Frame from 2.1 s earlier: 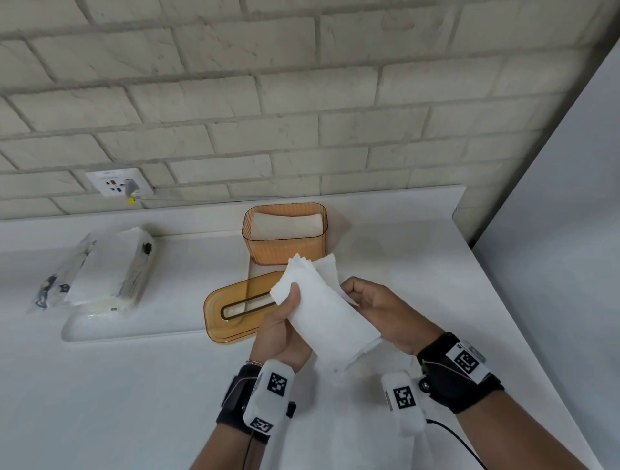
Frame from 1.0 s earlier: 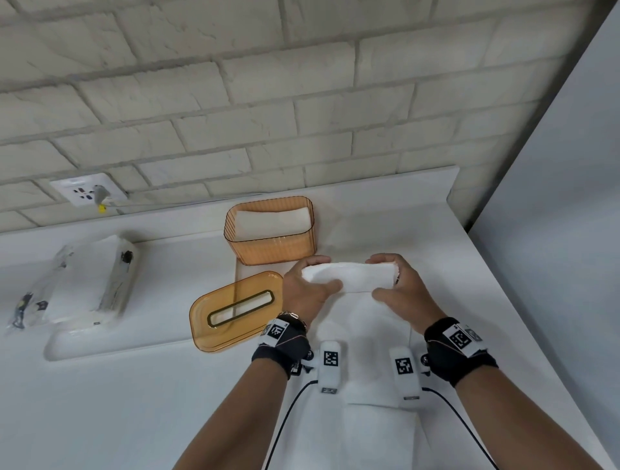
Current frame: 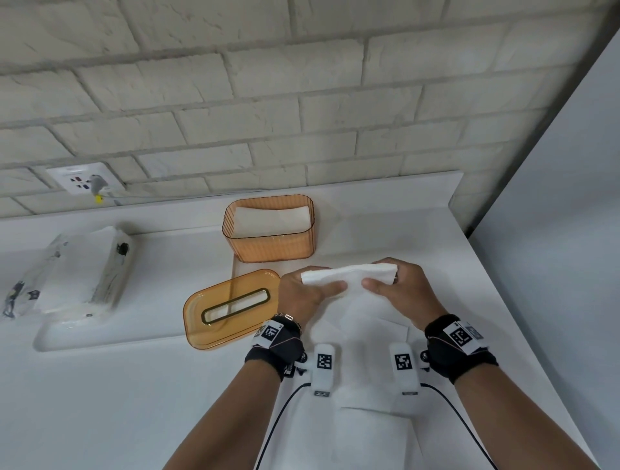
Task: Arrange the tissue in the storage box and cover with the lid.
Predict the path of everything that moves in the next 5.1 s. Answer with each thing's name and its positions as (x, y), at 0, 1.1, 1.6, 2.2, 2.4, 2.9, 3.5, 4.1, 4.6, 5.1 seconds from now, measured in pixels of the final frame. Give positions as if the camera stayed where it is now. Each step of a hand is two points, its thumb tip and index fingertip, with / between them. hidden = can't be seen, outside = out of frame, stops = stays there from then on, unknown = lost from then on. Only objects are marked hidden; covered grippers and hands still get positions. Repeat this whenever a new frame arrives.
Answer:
white tissue stack: (349, 276) (303, 237) (274, 215) (279, 217) (278, 217) (273, 216) stops
bunch of loose white tissues: (366, 373) (366, 373) (366, 373) (365, 358) (360, 348) (359, 344) (358, 328) (289, 301) (288, 358) (316, 325)
left hand: (346, 284)/(332, 277) (276, 238)/(277, 241) (249, 221)/(241, 227) (259, 233)/(244, 221) (260, 231)/(235, 208) (321, 209)/(292, 243) (322, 216)/(310, 213) (293, 291)/(292, 297) (285, 343)/(298, 337) (315, 320)/(322, 315)
right hand: (364, 282)/(368, 273) (355, 269)/(355, 262) (366, 353)/(354, 301) (365, 345)/(357, 319) (360, 323)/(364, 312) (359, 317)/(355, 315) (356, 302)/(355, 297) (328, 343)/(340, 299) (327, 337)/(337, 323) (325, 344)/(319, 329)

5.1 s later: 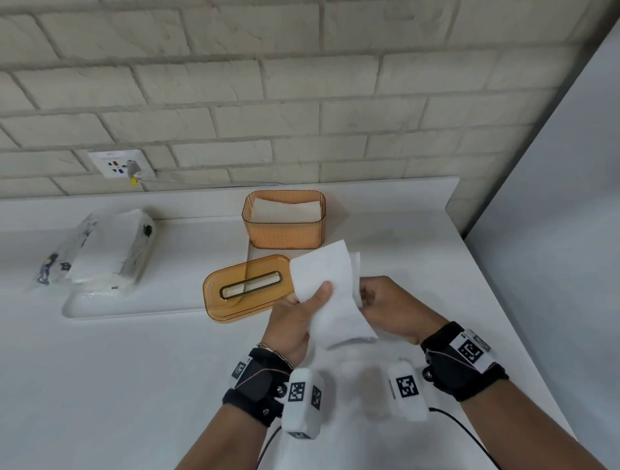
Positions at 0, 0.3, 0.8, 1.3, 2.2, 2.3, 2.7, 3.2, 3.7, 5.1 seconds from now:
bunch of loose white tissues: (329, 295) (294, 305) (261, 308) (325, 335) (333, 303) (330, 310) (334, 315) (340, 325) (340, 319) (338, 309)
left hand: (329, 289)/(333, 289) (297, 295)/(293, 285) (262, 286)/(267, 318) (319, 315)/(325, 313) (325, 325)/(312, 298) (326, 332)/(313, 312) (324, 337)/(307, 310) (326, 336)/(321, 316) (318, 330)/(315, 304) (305, 320)/(308, 299)
right hand: (336, 311)/(331, 299) (380, 421)/(356, 350) (409, 374)/(364, 370) (360, 305)/(354, 333) (360, 299)/(362, 284) (356, 308)/(359, 287) (349, 334)/(352, 310) (355, 338)/(349, 319) (356, 331)/(352, 316) (357, 311)/(351, 301)

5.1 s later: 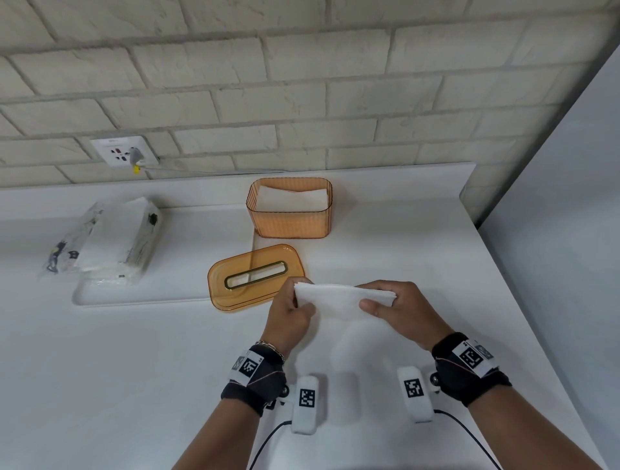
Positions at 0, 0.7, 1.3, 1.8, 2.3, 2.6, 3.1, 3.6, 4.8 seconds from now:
orange ribbed storage box: (290, 208) (290, 208) (292, 209) (293, 205) (295, 205) (300, 194) (177, 305) (83, 342) (89, 334)
bunch of loose white tissues: (344, 299) (338, 277) (285, 194) (293, 199) (299, 198) (113, 332) stops
left hand: (309, 311)/(313, 291) (295, 276)/(293, 271) (259, 191)/(256, 189) (268, 199)/(262, 194) (283, 191)/(267, 181) (290, 227)/(291, 211) (153, 350)/(150, 345) (84, 361)/(77, 378) (79, 249)/(73, 252)
right hand: (362, 304)/(357, 293) (358, 272)/(353, 264) (323, 225)/(325, 204) (322, 223)/(318, 212) (319, 217)/(317, 220) (334, 207)/(331, 213) (227, 324)/(223, 324) (141, 348)/(144, 356) (159, 287)/(152, 289)

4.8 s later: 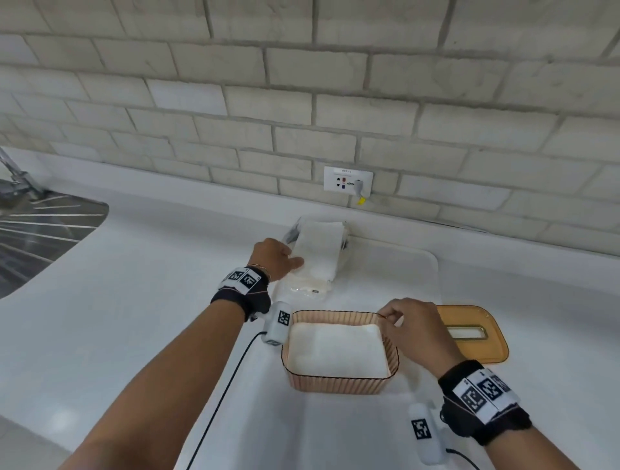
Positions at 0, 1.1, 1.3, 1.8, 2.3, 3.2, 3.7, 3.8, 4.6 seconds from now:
white tissue stack: (319, 248) (316, 249) (314, 250) (319, 277) (348, 340) (350, 348) stops
left hand: (304, 259)/(290, 259) (307, 269)/(293, 261) (297, 266)/(293, 260) (284, 263)/(288, 259) (319, 345)/(317, 303) (313, 335)/(305, 287) (312, 300)/(306, 286) (302, 276)/(295, 267) (298, 261)/(298, 262)
right hand: (383, 320)/(378, 320) (385, 322)/(381, 321) (383, 322)/(380, 320) (337, 312)/(358, 250) (364, 353)/(356, 328) (369, 340)/(358, 318) (371, 368)/(363, 337) (369, 362)/(364, 337) (390, 334)/(388, 318)

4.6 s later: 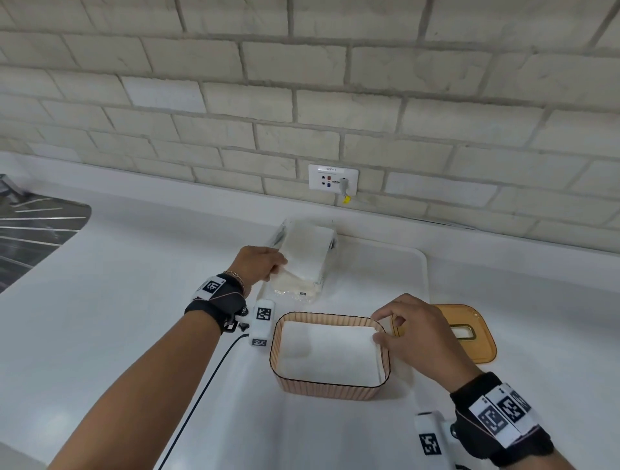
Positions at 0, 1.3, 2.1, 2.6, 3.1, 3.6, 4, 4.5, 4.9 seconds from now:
orange ribbed storage box: (330, 355) (329, 371) (329, 371) (329, 371) (329, 371) (329, 371) (331, 357) stops
white tissue stack: (306, 252) (330, 345) (330, 355) (328, 353) (333, 353) (331, 356) stops
left hand: (282, 263)/(282, 265) (304, 364)/(291, 294) (297, 349)/(297, 313) (297, 335)/(277, 295) (305, 350)/(307, 314) (314, 350)/(320, 330) (285, 281)/(275, 272) (289, 266)/(279, 278) (281, 265)/(280, 263)
right hand: (374, 338)/(372, 321) (349, 354)/(343, 343) (348, 356)/(346, 332) (357, 341)/(352, 321) (365, 344)/(356, 318) (350, 374)/(344, 341) (384, 335)/(373, 323) stops

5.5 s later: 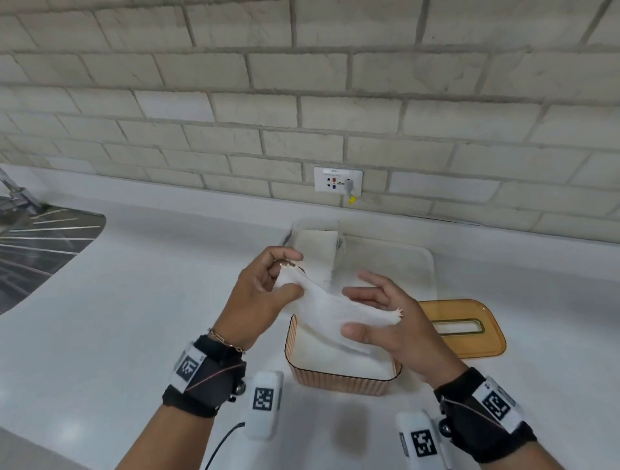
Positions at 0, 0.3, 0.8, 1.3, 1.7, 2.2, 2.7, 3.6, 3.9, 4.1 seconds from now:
orange ribbed storage box: (343, 357) (343, 357) (343, 357) (343, 357) (343, 357) (343, 353) (377, 366) (385, 369) stops
white tissue stack: (334, 312) (344, 347) (349, 344) (349, 343) (344, 340) (379, 368) stops
clear plastic tissue pack: (314, 254) (314, 254) (314, 254) (314, 254) (314, 254) (314, 254) (313, 263) (340, 273) stops
left hand: (298, 293)/(301, 261) (313, 342)/(308, 299) (326, 341)/(312, 294) (317, 334)/(308, 297) (312, 328)/(297, 288) (286, 288)/(295, 275) (315, 303)/(315, 304) (326, 290)/(308, 282) (322, 287)/(313, 277) (320, 284)/(316, 279)
right hand: (344, 331)/(356, 274) (358, 352)/(359, 317) (360, 344)/(354, 317) (374, 338)/(367, 321) (376, 333)/(365, 311) (393, 342)/(381, 306) (429, 359)/(409, 336) (426, 364)/(420, 342) stops

